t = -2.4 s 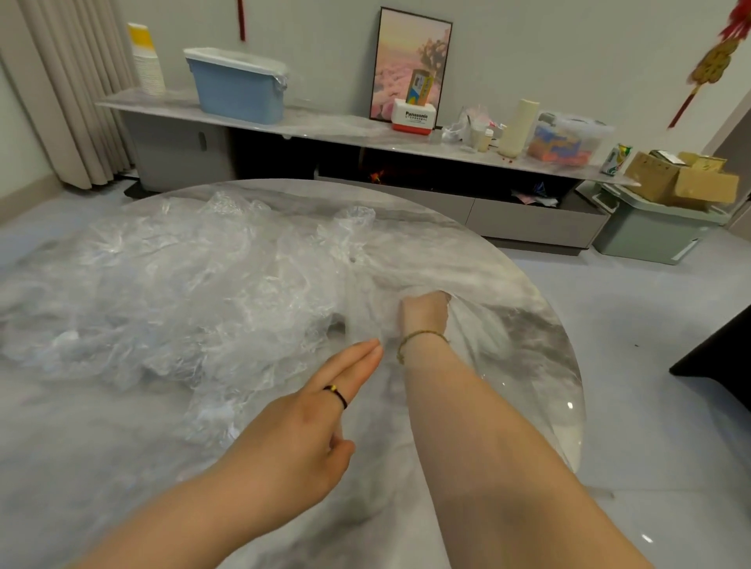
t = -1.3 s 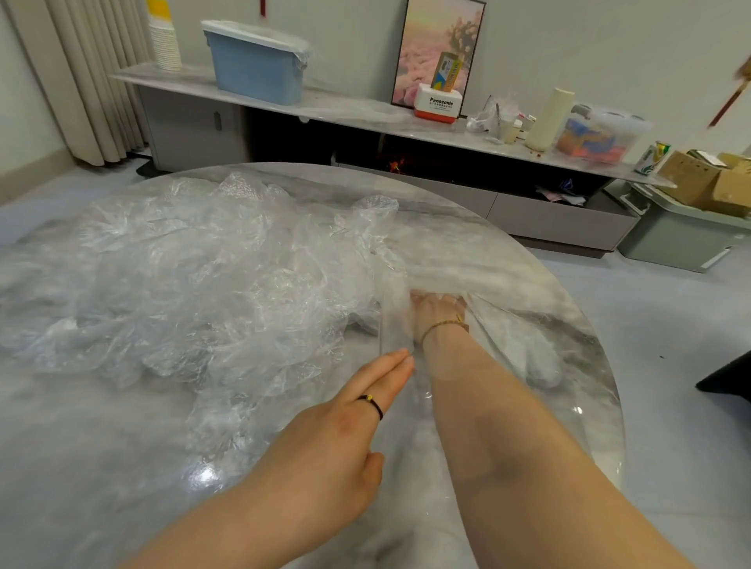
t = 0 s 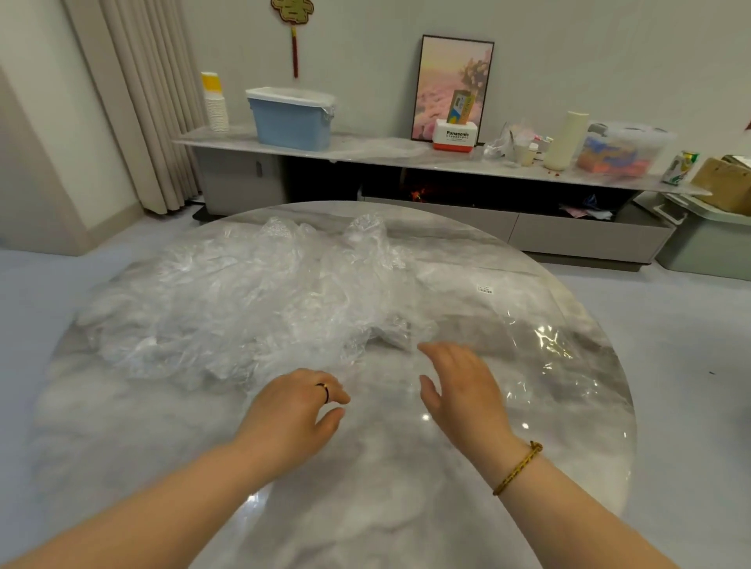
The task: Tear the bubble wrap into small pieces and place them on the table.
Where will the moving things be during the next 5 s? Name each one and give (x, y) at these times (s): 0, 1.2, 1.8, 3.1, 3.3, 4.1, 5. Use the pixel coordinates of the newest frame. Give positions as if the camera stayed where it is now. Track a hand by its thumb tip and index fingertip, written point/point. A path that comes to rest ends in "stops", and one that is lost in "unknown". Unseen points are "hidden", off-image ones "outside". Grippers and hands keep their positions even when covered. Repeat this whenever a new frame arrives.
crumpled clear plastic wrap piece: (315, 358) (389, 488) (391, 502) (409, 505) (412, 501) (414, 510) (426, 516)
left hand: (353, 393)/(360, 380) (334, 508)/(347, 519) outside/(398, 476) (418, 517)/(403, 431) (406, 517)/(404, 427) (375, 454)/(365, 417) (404, 460)/(412, 478)
right hand: (419, 385)/(417, 347) (456, 512)/(443, 484) (438, 517)/(432, 531) (418, 522)/(420, 509) (418, 524)/(423, 515) (467, 487)/(462, 462) (412, 510)/(411, 531)

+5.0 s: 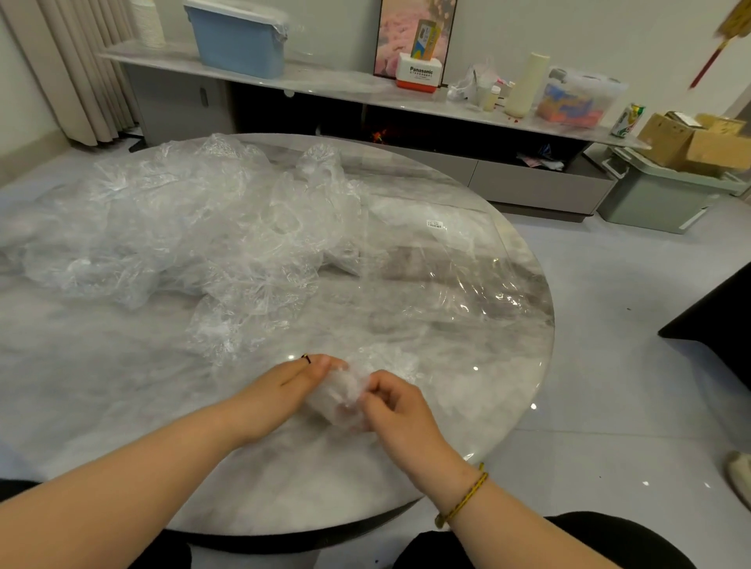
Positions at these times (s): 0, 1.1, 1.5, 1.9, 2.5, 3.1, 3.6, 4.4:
crumpled clear plastic wrap piece: (361, 382) (380, 391) (369, 394) (369, 395) (367, 389) (350, 326) (421, 325) (481, 307)
left hand: (345, 344)/(356, 368) (373, 403)/(367, 331) (376, 408)/(365, 337) (378, 409)/(367, 339) (367, 377)/(347, 326) (352, 331)/(347, 330) (370, 335)/(363, 323) (392, 323)/(376, 275)
right hand: (356, 396)/(352, 407) (410, 362)/(403, 329) (375, 364)/(374, 330) (375, 366)/(372, 335) (378, 367)/(390, 325) (357, 359)/(375, 349) (433, 323)/(430, 320) (495, 294)/(498, 293)

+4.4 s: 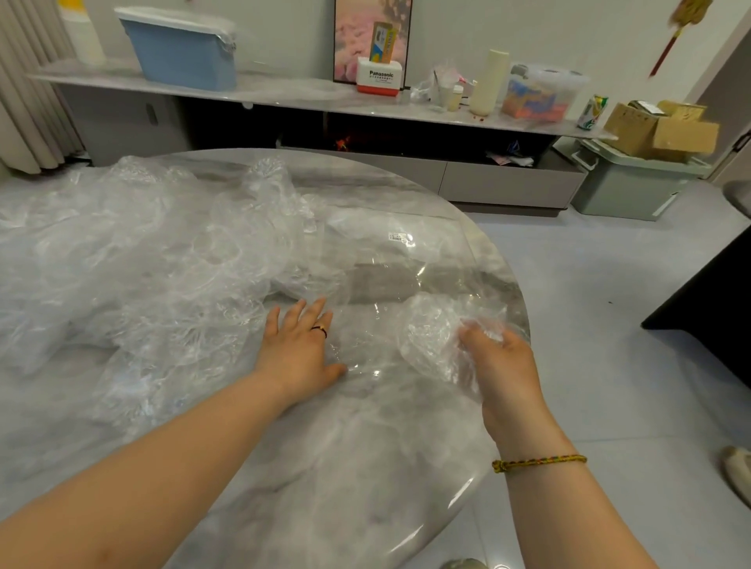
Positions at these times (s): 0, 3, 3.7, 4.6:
clear plastic packaging bag with label: (405, 287) (386, 342) (393, 338) (408, 320)
crumpled clear plastic wrap piece: (440, 337) (428, 285) (439, 283) (443, 269)
left hand: (347, 357)/(328, 302) (281, 406)/(316, 337) (291, 405)/(295, 331) (303, 372)/(322, 302)
right hand: (456, 319)/(457, 320) (439, 295)/(442, 290) (442, 292)/(455, 280) (441, 297)/(452, 272)

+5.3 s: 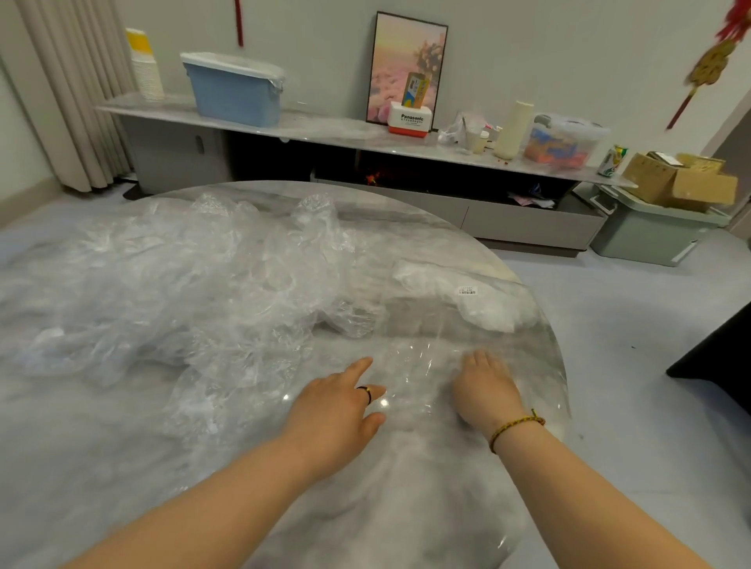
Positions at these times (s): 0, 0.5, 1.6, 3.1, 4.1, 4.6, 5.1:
crumpled clear plastic wrap piece: (223, 393) (214, 397) (258, 447) (317, 512) (310, 473) (302, 467) (313, 440)
left hand: (390, 400)/(393, 368) (192, 414)/(198, 372) (219, 471)/(244, 460) (282, 511)/(336, 450) (262, 495)/(254, 512) (234, 457)/(216, 482) (237, 389)/(246, 411)
right hand: (463, 373)/(464, 352) (258, 491)/(264, 447) (301, 490)/(292, 461) (377, 541)/(354, 542) (385, 448)/(394, 485) (370, 455)/(380, 470) (397, 414)/(401, 429)

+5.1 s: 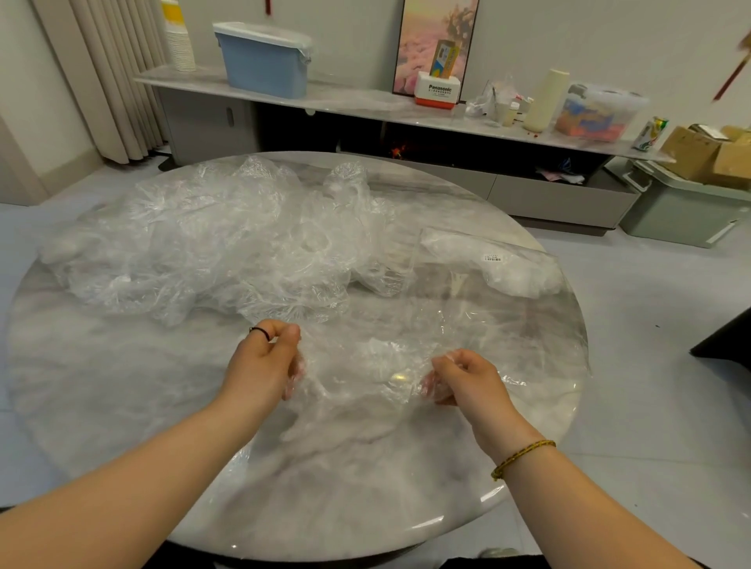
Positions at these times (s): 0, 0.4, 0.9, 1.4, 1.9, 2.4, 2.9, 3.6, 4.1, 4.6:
crumpled clear plastic wrap piece: (358, 370) (353, 366) (371, 407) (363, 410) (369, 411) (379, 414) (367, 417) (394, 410) (392, 431) (390, 428)
left hand: (292, 324)/(301, 342) (296, 318)/(295, 332) (306, 392)/(305, 404) (297, 406)/(308, 396) (349, 383)/(328, 378) (350, 376)/(353, 361) (360, 425)/(335, 441) (331, 376)/(361, 360) (362, 474)/(380, 433) (364, 407)/(368, 388)
right hand: (429, 357)/(433, 367) (436, 346)/(445, 349) (422, 422)/(416, 409) (421, 378)/(441, 413) (425, 385)/(435, 402) (435, 382)/(425, 348) (379, 424)/(379, 395) (348, 467)/(335, 470) (398, 439)/(405, 442) (438, 418)/(433, 419)

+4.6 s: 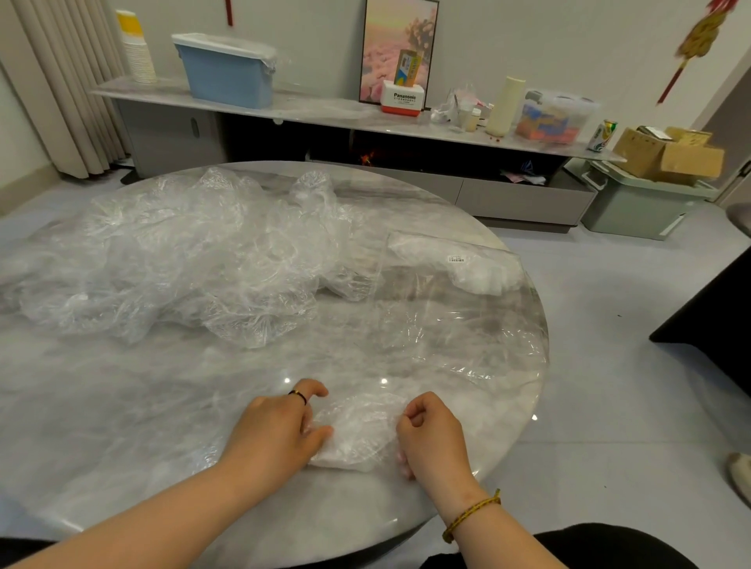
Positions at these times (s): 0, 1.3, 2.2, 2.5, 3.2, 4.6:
crumpled clear plastic wrap piece: (358, 429) (381, 423) (368, 417) (363, 403) (352, 433) (440, 358)
left hand: (332, 410)/(335, 392) (359, 429)/(357, 457) (364, 447)/(368, 429) (358, 405)/(360, 387) (357, 434)/(358, 459) (405, 371)/(392, 349)
right hand: (406, 416)/(400, 418) (407, 393)/(412, 393) (389, 402)/(373, 400) (390, 394)/(385, 394) (362, 405)/(356, 438) (441, 364)/(443, 344)

